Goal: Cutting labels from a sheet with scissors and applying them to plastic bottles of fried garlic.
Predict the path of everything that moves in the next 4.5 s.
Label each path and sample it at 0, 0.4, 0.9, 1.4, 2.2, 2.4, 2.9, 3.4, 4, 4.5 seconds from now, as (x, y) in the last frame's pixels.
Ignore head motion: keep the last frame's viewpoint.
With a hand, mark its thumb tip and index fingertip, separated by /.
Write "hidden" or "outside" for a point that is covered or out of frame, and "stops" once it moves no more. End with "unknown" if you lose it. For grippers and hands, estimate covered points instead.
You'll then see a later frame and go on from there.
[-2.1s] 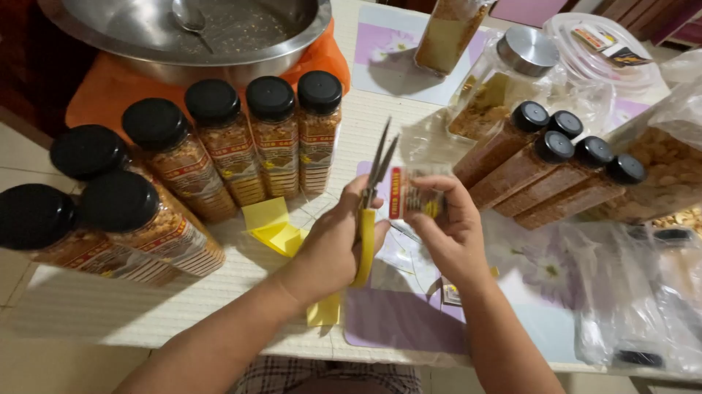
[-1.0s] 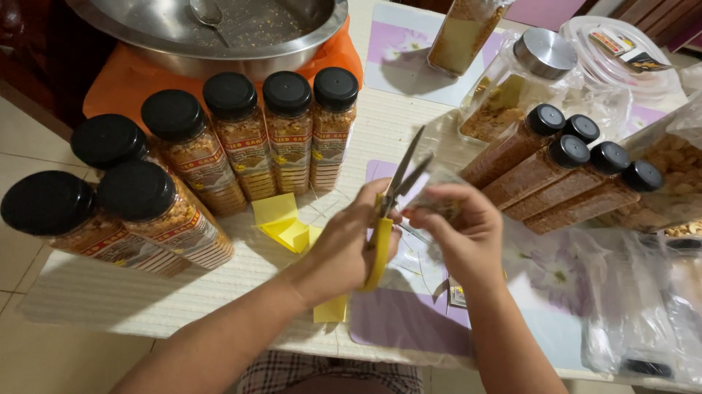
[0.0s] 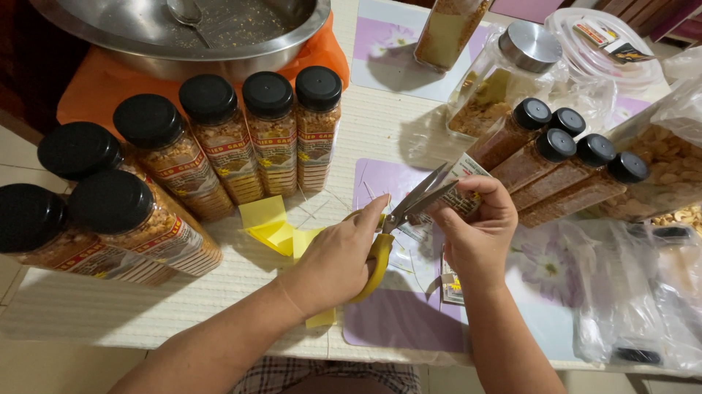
yellow-handled scissors: (388, 224) (388, 225) (389, 225) (388, 226) (387, 223) (388, 223) (387, 223) (387, 221) (355, 188) (359, 190)
fried garlic label: (452, 192) (453, 191) (453, 191) (454, 190) (446, 196) (447, 197) (447, 196) (447, 194) (407, 213) (412, 194)
left hand: (363, 254)/(383, 200) (364, 254)/(383, 203) (362, 254)/(386, 203) (363, 255)/(387, 206) (374, 254)/(390, 202) (375, 251)/(390, 202) (376, 250)/(392, 204) (382, 249)/(391, 210) (378, 213)/(366, 164) (384, 217)/(371, 172)
right hand: (424, 203)/(458, 188) (428, 202)/(457, 186) (428, 201)/(465, 174) (427, 199)/(467, 173) (411, 207)/(457, 174) (412, 207)/(456, 174) (414, 208)/(459, 173) (409, 205)/(468, 160) (394, 229)/(414, 156) (391, 215)/(398, 191)

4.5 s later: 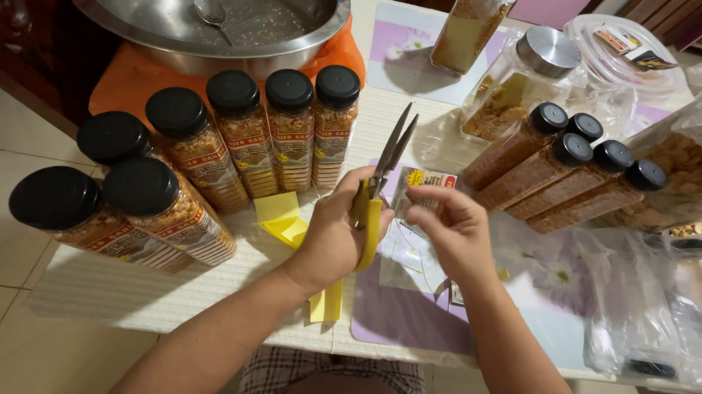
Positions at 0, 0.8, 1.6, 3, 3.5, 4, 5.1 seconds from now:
yellow-handled scissors: (374, 188) (403, 222) (401, 221) (401, 222) (400, 222) (398, 217) (387, 203)
fried garlic label: (426, 194) (475, 193) (474, 192) (472, 193) (472, 192) (460, 195) (421, 215)
left hand: (397, 215)/(386, 171) (380, 254)/(399, 199) (378, 252)/(396, 200) (381, 251)/(402, 204) (385, 252)/(404, 204) (390, 246)/(401, 196) (401, 229)/(393, 177)
right hand: (404, 214)/(412, 190) (435, 204)/(469, 183) (436, 202)/(469, 180) (437, 199)/(466, 182) (433, 200)/(462, 182) (417, 203)/(444, 184) (435, 218)/(442, 177)

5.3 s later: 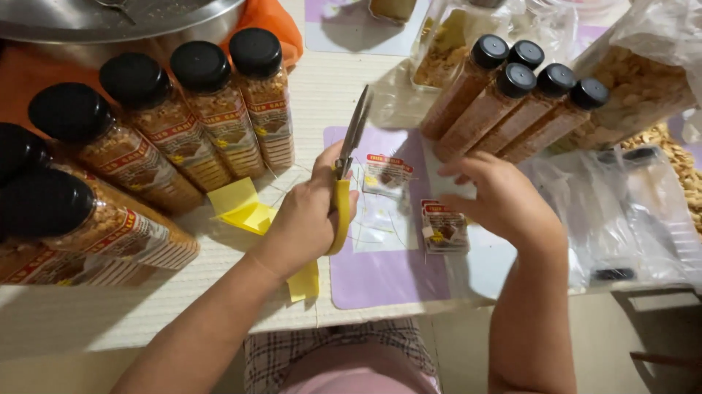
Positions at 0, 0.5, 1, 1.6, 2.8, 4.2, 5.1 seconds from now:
yellow-handled scissors: (342, 170) (346, 175) (351, 173) (303, 149) (358, 183) stops
fried garlic label: (444, 225) (447, 248) (445, 236) (296, 185) (322, 92) (368, 109) (380, 112)
left hand: (354, 194)/(342, 144) (357, 201)/(347, 145) (372, 205)/(362, 156) (343, 169)/(320, 122) (350, 212)/(341, 148) (337, 217)/(344, 155) (344, 214)/(351, 161)
right hand: (441, 202)/(440, 176) (443, 229)/(449, 201) (450, 181)/(464, 152) (345, 173)/(351, 151) (398, 154)/(423, 122) (390, 150)/(420, 119) (395, 147)/(424, 115)

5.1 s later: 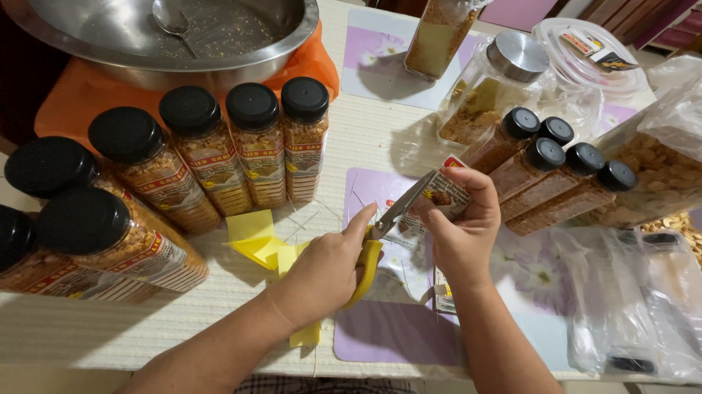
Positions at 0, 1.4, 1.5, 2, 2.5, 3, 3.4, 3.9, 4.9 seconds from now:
yellow-handled scissors: (376, 231) (372, 228) (372, 228) (370, 223) (345, 203) (342, 200) (369, 223) (378, 232) (376, 231)
fried garlic label: (439, 198) (429, 200) (429, 200) (429, 198) (396, 217) (392, 201) (427, 194) (435, 193) (435, 193)
left hand: (358, 260)/(372, 207) (354, 260)/(367, 200) (357, 259)/(368, 201) (378, 250)/(373, 200) (370, 224)/(351, 167) (366, 220)/(355, 177) (394, 265)/(383, 207) (378, 269)/(372, 203) (373, 266)/(372, 204)
right hand: (419, 201)/(452, 175) (401, 212)/(441, 177) (403, 212)/(442, 178) (402, 209)/(443, 171) (387, 228)/(425, 157) (390, 216)/(395, 200) (397, 214)/(420, 196) (413, 203)/(444, 179) (415, 202)/(447, 179)

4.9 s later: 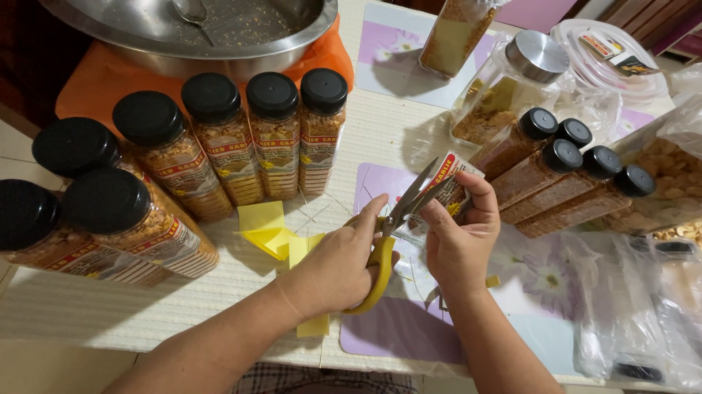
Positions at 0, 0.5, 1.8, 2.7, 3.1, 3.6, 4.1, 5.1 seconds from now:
yellow-handled scissors: (388, 227) (387, 226) (385, 223) (384, 223) (370, 201) (347, 186) (360, 193) (390, 226)
fried garlic label: (449, 190) (451, 190) (442, 196) (440, 196) (433, 196) (397, 210) (416, 205) (454, 191)
left hand: (384, 261)/(385, 199) (377, 254)/(383, 203) (382, 254)/(384, 200) (388, 251)/(384, 201) (379, 230)/(372, 177) (367, 207)/(356, 168) (394, 227)/(373, 177) (370, 262)/(380, 196)
right hand: (428, 199)/(461, 177) (427, 199)/(463, 179) (407, 211)/(438, 192) (404, 209)/(435, 191) (412, 207)/(439, 181) (392, 230)/(439, 149) (398, 218)/(417, 181) (425, 205)/(463, 173)

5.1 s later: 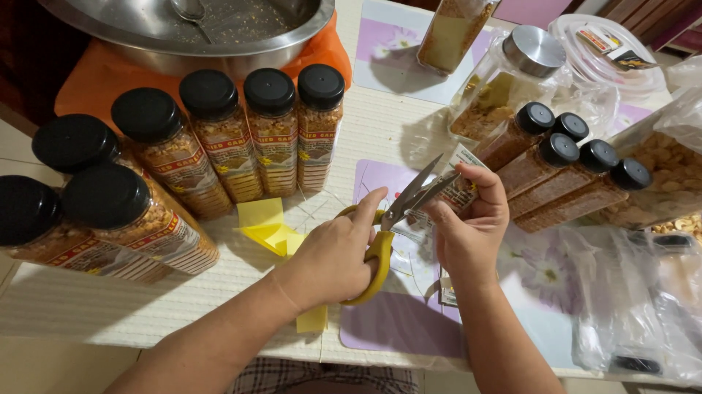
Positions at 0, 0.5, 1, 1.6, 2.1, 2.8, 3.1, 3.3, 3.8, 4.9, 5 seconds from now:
yellow-handled scissors: (388, 221) (388, 222) (388, 223) (387, 220) (386, 222) (386, 222) (384, 221) (383, 220) (383, 219) (353, 188) (353, 186)
fried garlic label: (452, 186) (452, 186) (451, 186) (451, 186) (453, 187) (452, 187) (444, 189) (442, 192) (442, 192) (399, 212) (397, 210)
left hand: (368, 257)/(378, 192) (369, 258)/(384, 193) (368, 258)/(382, 194) (368, 252)/(383, 196) (365, 252)/(383, 198) (366, 253)/(383, 199) (372, 256)/(383, 198) (379, 257)/(380, 199) (373, 255)/(380, 200) (369, 208)/(361, 156) (365, 206)/(359, 157)
right hand: (422, 200)/(460, 168) (423, 200)/(460, 169) (421, 201)/(458, 171) (418, 201)/(457, 171) (420, 198)/(459, 171) (422, 196)/(457, 172) (404, 204)/(437, 183) (404, 205)/(434, 186) (405, 205)/(433, 186) (402, 233)/(429, 149) (400, 232)/(430, 148)

